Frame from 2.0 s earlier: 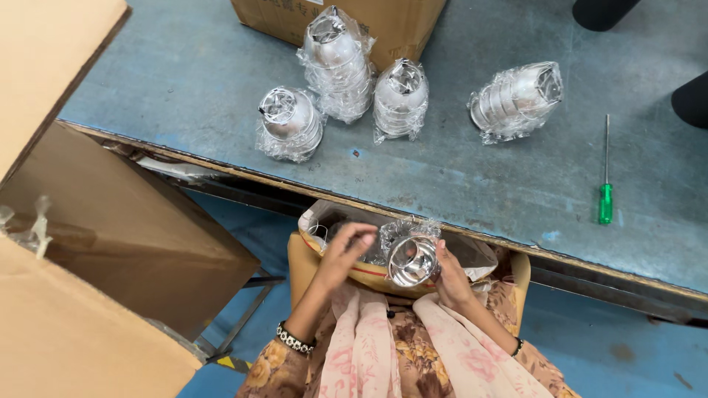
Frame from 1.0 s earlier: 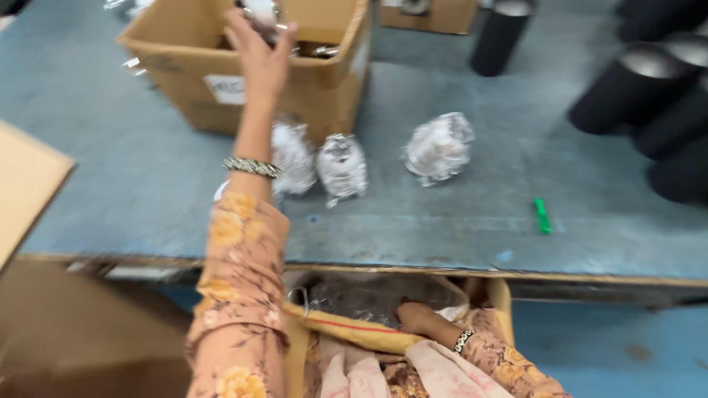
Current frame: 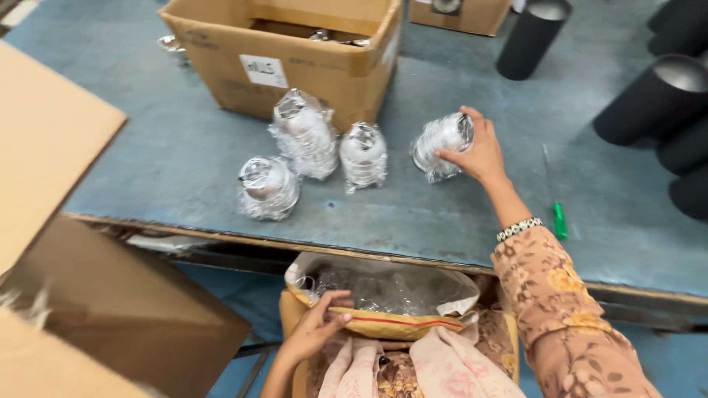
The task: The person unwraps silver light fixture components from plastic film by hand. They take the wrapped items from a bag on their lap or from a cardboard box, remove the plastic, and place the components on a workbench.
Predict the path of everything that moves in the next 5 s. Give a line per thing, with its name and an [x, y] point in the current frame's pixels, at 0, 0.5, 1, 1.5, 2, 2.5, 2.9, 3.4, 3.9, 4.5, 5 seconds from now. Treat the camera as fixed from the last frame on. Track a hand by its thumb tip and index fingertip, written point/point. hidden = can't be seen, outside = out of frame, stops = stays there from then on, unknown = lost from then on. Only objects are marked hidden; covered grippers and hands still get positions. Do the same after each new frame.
silver reflector cup: [445, 139] [466, 150] [409, 247] [391, 244] [387, 248] [381, 265] [381, 263] [398, 274] [413, 283] [414, 295] [410, 290]
silver reflector cup: [458, 130] [485, 144] [416, 252] [409, 243] [407, 244] [448, 213] [455, 207] stops
clear plastic film: hidden hidden hidden hidden hidden [376, 259] [375, 270] [393, 278] [410, 280] [411, 291] [405, 281]
clear plastic film: hidden hidden hidden hidden hidden [441, 214] [456, 214] stops
left hand: [347, 317]/[346, 294] [352, 294]/[351, 276] [425, 293]/[406, 246] [386, 279]/[390, 268] [372, 280]/[375, 271] [339, 272]/[348, 268] [347, 273]/[361, 272] [368, 279]/[378, 277] [384, 278]/[385, 266] [403, 295]/[395, 269] [387, 278]/[391, 269]
right hand: [434, 155]/[463, 107] [465, 163]/[483, 123] [434, 245]/[409, 239] [408, 255]/[409, 226] [401, 265]/[404, 222] [432, 228]/[439, 197] [387, 282]/[389, 235] [414, 283]/[406, 249] [408, 290]/[422, 255] [413, 297]/[414, 268] [410, 293]/[415, 265]

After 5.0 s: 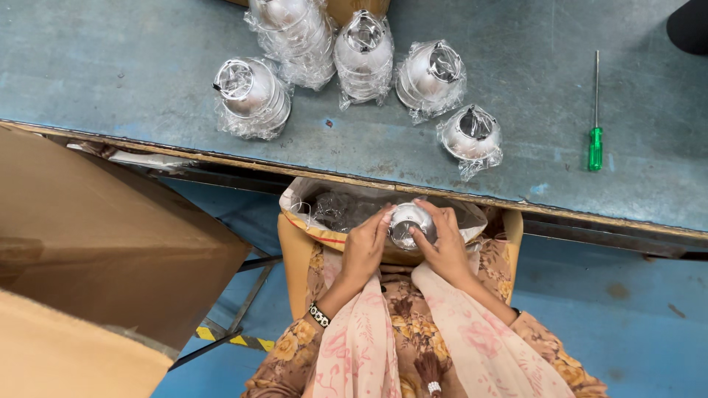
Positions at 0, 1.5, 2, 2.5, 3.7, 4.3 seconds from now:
silver reflector cup: [409, 226] [407, 225] [391, 218] [382, 223] outside outside
clear plastic film: [407, 219] [388, 201] [385, 193] [410, 223] hidden hidden
left hand: [388, 216]/[392, 206] [400, 233]/[385, 205] [378, 224]/[370, 208] [370, 232]/[361, 212] [321, 9]/outside outside
right hand: [412, 231]/[420, 202] [412, 227]/[414, 202] [420, 225]/[419, 218] [417, 226]/[413, 209] [404, 237]/[405, 228] [485, 207]/[491, 201]

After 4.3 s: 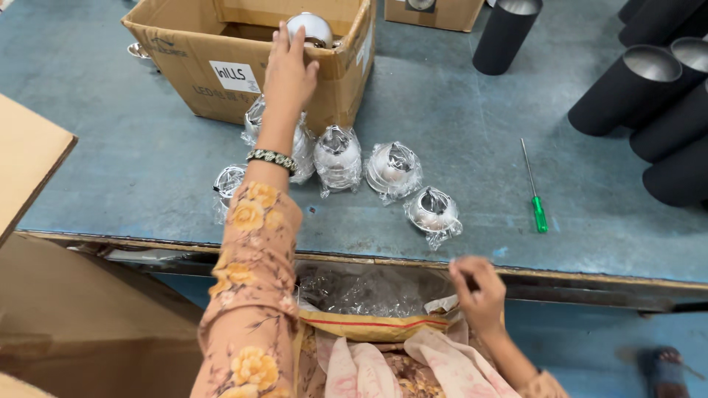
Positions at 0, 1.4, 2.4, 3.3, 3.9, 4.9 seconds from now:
silver reflector cup: [433, 210] [376, 289] [424, 278] [445, 217] [450, 217] [381, 286]
clear plastic film: [435, 218] [378, 285] [424, 278] [445, 217] [451, 217] [383, 286]
left hand: [316, 61]/[302, 24] [376, 279]/[360, 269] [325, 345]/[320, 338] [239, 298]/[238, 294] [268, 305]/[255, 298] [383, 283]/[368, 260]
right hand: [451, 270]/[456, 264] [391, 292]/[379, 278] [436, 275]/[429, 261] [450, 221]/[442, 210] [460, 220]/[452, 208] [392, 296]/[387, 278]

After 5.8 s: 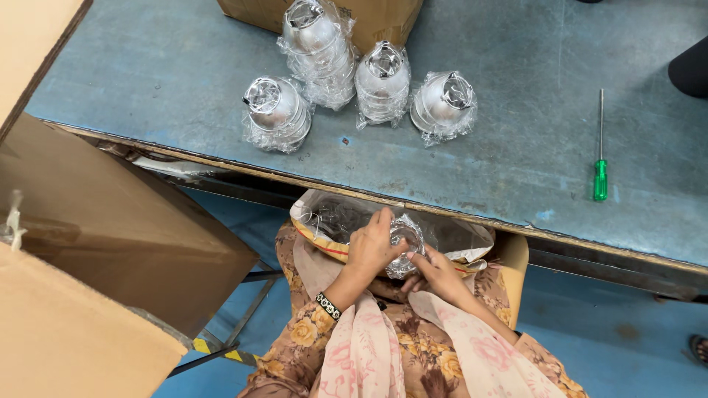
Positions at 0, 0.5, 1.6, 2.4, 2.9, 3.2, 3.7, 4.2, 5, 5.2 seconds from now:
silver reflector cup: [403, 244] [404, 250] [393, 270] [389, 238] [364, 220] [367, 48] outside outside stops
silver reflector cup: [447, 101] [447, 101] [447, 101] [447, 101] [447, 101] [447, 101] [447, 101] [451, 109] [384, 144] [377, 160]
silver reflector cup: hidden hidden hidden hidden hidden hidden hidden [471, 117] [403, 144] [398, 163]
silver reflector cup: hidden hidden hidden hidden hidden hidden hidden [457, 131] [443, 164] [443, 161]
clear plastic film: [404, 241] [405, 248] [401, 270] [397, 246] [404, 238] hidden hidden hidden hidden hidden
clear plastic film: hidden hidden hidden hidden hidden hidden hidden hidden [379, 140] [373, 157]
left hand: [405, 242]/[389, 217] [391, 242]/[384, 225] [392, 243]/[394, 238] [373, 238]/[368, 225] [342, 216]/[346, 210] [342, 56]/[322, 51] outside [454, 144]/[458, 86] [362, 152]/[375, 137] [357, 168]/[369, 148]
right hand: [411, 256]/[405, 247] [419, 250]/[409, 248] [404, 257]/[397, 268] [421, 228]/[405, 239] [418, 241]/[406, 229] [417, 247]/[407, 239] [433, 258]/[434, 252] [430, 247]/[428, 243] [427, 190]/[468, 157] [418, 201]/[444, 170]

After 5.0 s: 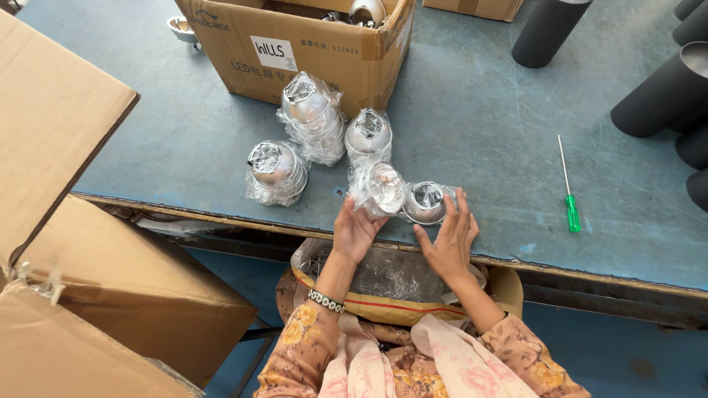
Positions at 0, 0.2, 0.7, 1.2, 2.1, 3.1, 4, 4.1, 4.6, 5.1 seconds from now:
silver reflector cup: [374, 188] [368, 203] [369, 243] [389, 267] [391, 280] [397, 278] [387, 280] [365, 272] [382, 294] [327, 258]
silver reflector cup: [386, 188] [383, 205] [458, 173] [482, 176] stops
clear plastic film: [367, 186] [363, 200] [366, 237] [388, 259] [391, 274] [396, 273] [398, 272] [398, 268] [409, 269] [433, 261]
left hand: [353, 197]/[364, 183] [349, 212]/[359, 193] [339, 240]/[378, 229] [363, 259]/[393, 250] [381, 270]/[387, 260] [386, 275]/[386, 262] [379, 267]/[380, 252] [377, 275]/[372, 245] [379, 283]/[379, 260] [311, 260]/[312, 243]
right hand: [415, 227]/[447, 195] [407, 238]/[426, 208] [464, 203]/[467, 202] [418, 262]/[430, 221] [401, 278]/[396, 254] [415, 258]/[414, 252] [416, 261]/[407, 265] [421, 262]/[412, 264] [427, 253]/[422, 257] [453, 260]/[456, 256]

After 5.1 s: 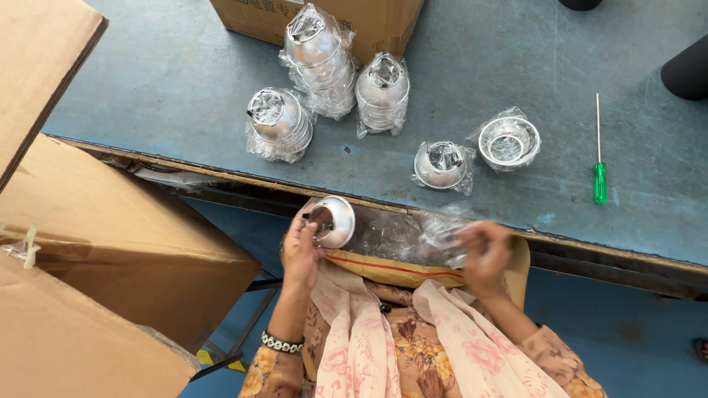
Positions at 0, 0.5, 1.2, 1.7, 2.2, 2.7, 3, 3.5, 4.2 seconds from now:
silver reflector cup: [331, 222] [348, 177] outside outside hidden hidden hidden hidden hidden
silver reflector cup: [509, 143] [509, 143] [509, 143] [522, 132] [446, 251] [413, 262] [404, 262] [392, 260] [399, 260]
left hand: [314, 223]/[316, 206] [325, 175]/[320, 146] outside [507, 153]/[514, 146] [436, 288]/[447, 261] [402, 265]/[396, 250] [393, 262]/[387, 249] [376, 250]/[371, 242] [390, 257]/[398, 244]
right hand: [467, 233]/[470, 229] [418, 263]/[410, 256] [454, 267]/[457, 257] [456, 240]/[452, 234] [448, 250]/[452, 225] [407, 256]/[410, 238] [401, 262]/[406, 241] [407, 266]/[407, 247] [416, 257]/[410, 251]

